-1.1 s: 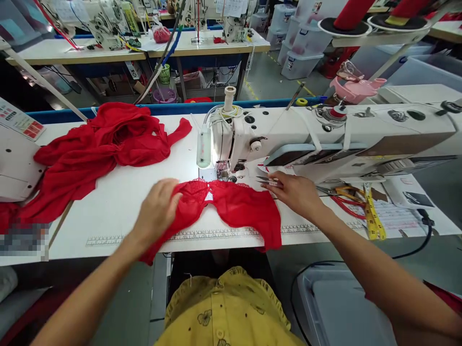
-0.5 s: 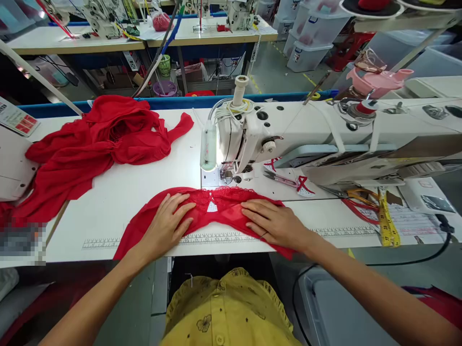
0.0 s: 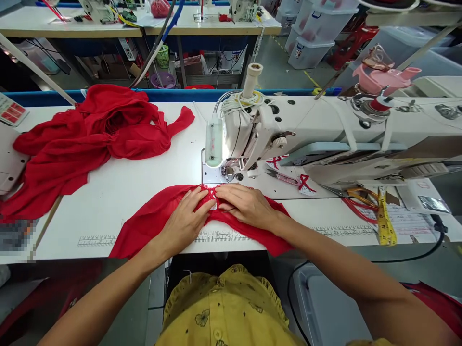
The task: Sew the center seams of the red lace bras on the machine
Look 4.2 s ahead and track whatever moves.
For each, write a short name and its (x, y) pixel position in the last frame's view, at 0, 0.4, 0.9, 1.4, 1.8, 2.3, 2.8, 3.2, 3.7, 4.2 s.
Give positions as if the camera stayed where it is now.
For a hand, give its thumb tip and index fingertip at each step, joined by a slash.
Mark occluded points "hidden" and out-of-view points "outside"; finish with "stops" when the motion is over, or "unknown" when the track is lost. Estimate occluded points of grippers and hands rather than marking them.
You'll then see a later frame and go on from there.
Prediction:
thin metal awl: hidden hidden hidden hidden (235, 227) (235, 217) hidden hidden hidden hidden
left hand: (205, 213)/(217, 203) (197, 216)/(221, 210) (193, 221)/(221, 212) (206, 211)/(218, 200) (207, 209)/(221, 198) (205, 210)/(220, 199) (203, 214)/(222, 206) (201, 216)/(221, 207) (224, 229)/(230, 211) (225, 243)/(231, 223)
right hand: (222, 204)/(214, 196) (224, 194)/(214, 196) (210, 191)/(214, 189) (227, 212)/(221, 208) (229, 211)/(221, 210) (234, 204)/(221, 203) (231, 193)/(226, 194) (252, 212)/(248, 213) (232, 196)/(222, 197) (216, 195)/(220, 192)

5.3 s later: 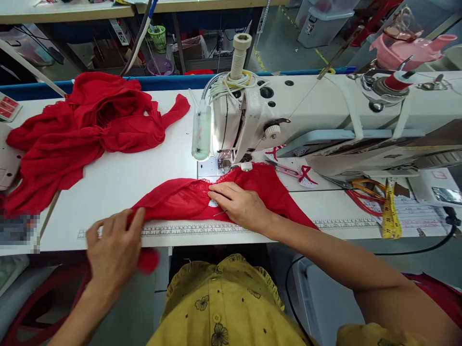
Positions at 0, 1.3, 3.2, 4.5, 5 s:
metal thread snips: (284, 169) (284, 169) (261, 193) (301, 167) (301, 167)
left hand: (132, 224)/(144, 209) (216, 232)/(222, 215) (213, 203)/(214, 210) (212, 199)/(218, 195) (210, 205)/(218, 194)
right hand: (223, 199)/(208, 194) (235, 208)/(223, 199) (277, 202)/(269, 194) (231, 201)/(222, 196) (220, 210)/(219, 185)

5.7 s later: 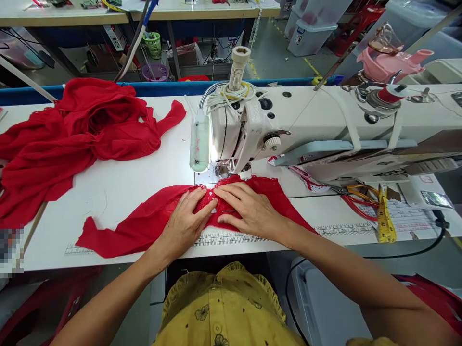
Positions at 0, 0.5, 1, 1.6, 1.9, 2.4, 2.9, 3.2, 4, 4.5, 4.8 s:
left hand: (208, 213)/(217, 201) (206, 211)/(212, 201) (204, 211)/(214, 201) (203, 213)/(215, 201) (204, 213)/(216, 201) (203, 213)/(216, 202) (197, 217)/(218, 208) (194, 225)/(221, 215) (195, 224)/(209, 214) (206, 226)/(213, 206) (213, 229)/(218, 208)
right hand: (219, 215)/(215, 192) (218, 190)/(214, 190) (216, 190)/(215, 192) (213, 186)/(215, 190) (214, 186)/(215, 190) (214, 186)/(214, 188) (222, 191)/(210, 195) (218, 210)/(209, 195) (220, 224)/(210, 195) stops

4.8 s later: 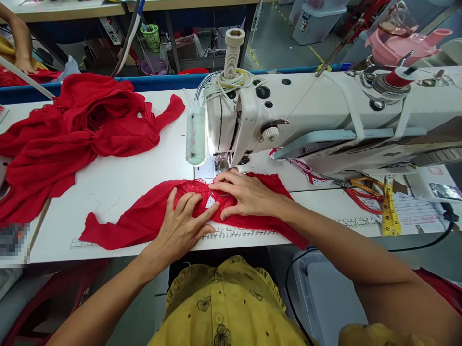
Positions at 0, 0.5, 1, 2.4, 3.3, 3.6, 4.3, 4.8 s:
left hand: (213, 224)/(218, 203) (211, 223)/(220, 205) (212, 222)/(220, 205) (212, 227)/(233, 217) (209, 222)/(222, 208) stops
right hand: (220, 218)/(210, 189) (220, 218)/(210, 188) (224, 198)/(211, 185) (218, 195)/(220, 198) (211, 184)/(215, 189) (211, 183)/(215, 187) (210, 182)/(215, 186) (216, 182)/(212, 184)

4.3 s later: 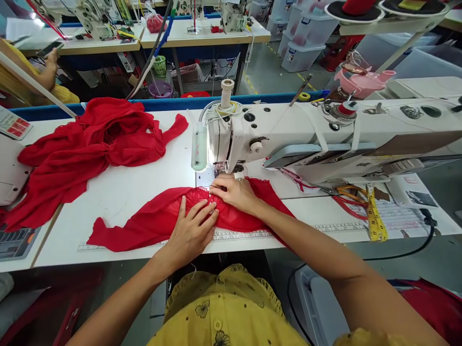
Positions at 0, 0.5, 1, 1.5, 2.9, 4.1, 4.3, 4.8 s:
left hand: (212, 225)/(220, 212) (212, 225)/(220, 212) (213, 225)/(221, 212) (212, 225)/(219, 211) (213, 225)/(219, 211) (218, 230)/(220, 211) (210, 206)/(213, 197) (207, 199)/(206, 191)
right hand: (211, 189)/(215, 193) (216, 189)/(212, 191) (222, 195)/(211, 196) (221, 191)/(212, 192) (212, 191)/(215, 191) (227, 192)/(219, 192) (234, 193)/(227, 192) (250, 187)/(249, 185)

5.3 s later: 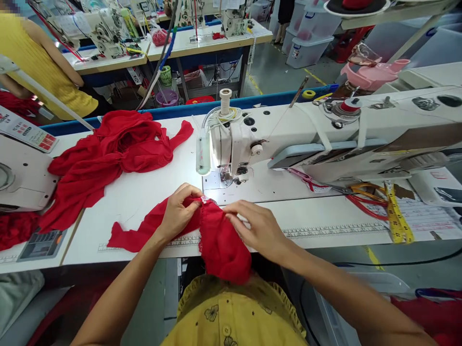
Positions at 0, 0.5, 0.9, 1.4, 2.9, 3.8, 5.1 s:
red lace bra: (209, 231) (193, 236) (197, 235) (201, 236) (88, 172) (176, 194) (178, 192)
thin metal awl: (243, 221) (223, 220) (225, 221) hidden hidden (225, 205) hidden
left hand: (198, 200)/(201, 201) (178, 210)/(180, 205) (189, 220)/(183, 215) (190, 217)/(191, 216) (123, 201)/(128, 196) (203, 211)/(210, 210) (204, 203)/(212, 197)
right hand: (228, 219)/(220, 220) (209, 220)/(203, 216) (218, 217)/(210, 217) (219, 218)/(214, 210) (145, 172)/(138, 172) (232, 192)/(212, 195) (216, 193)/(218, 197)

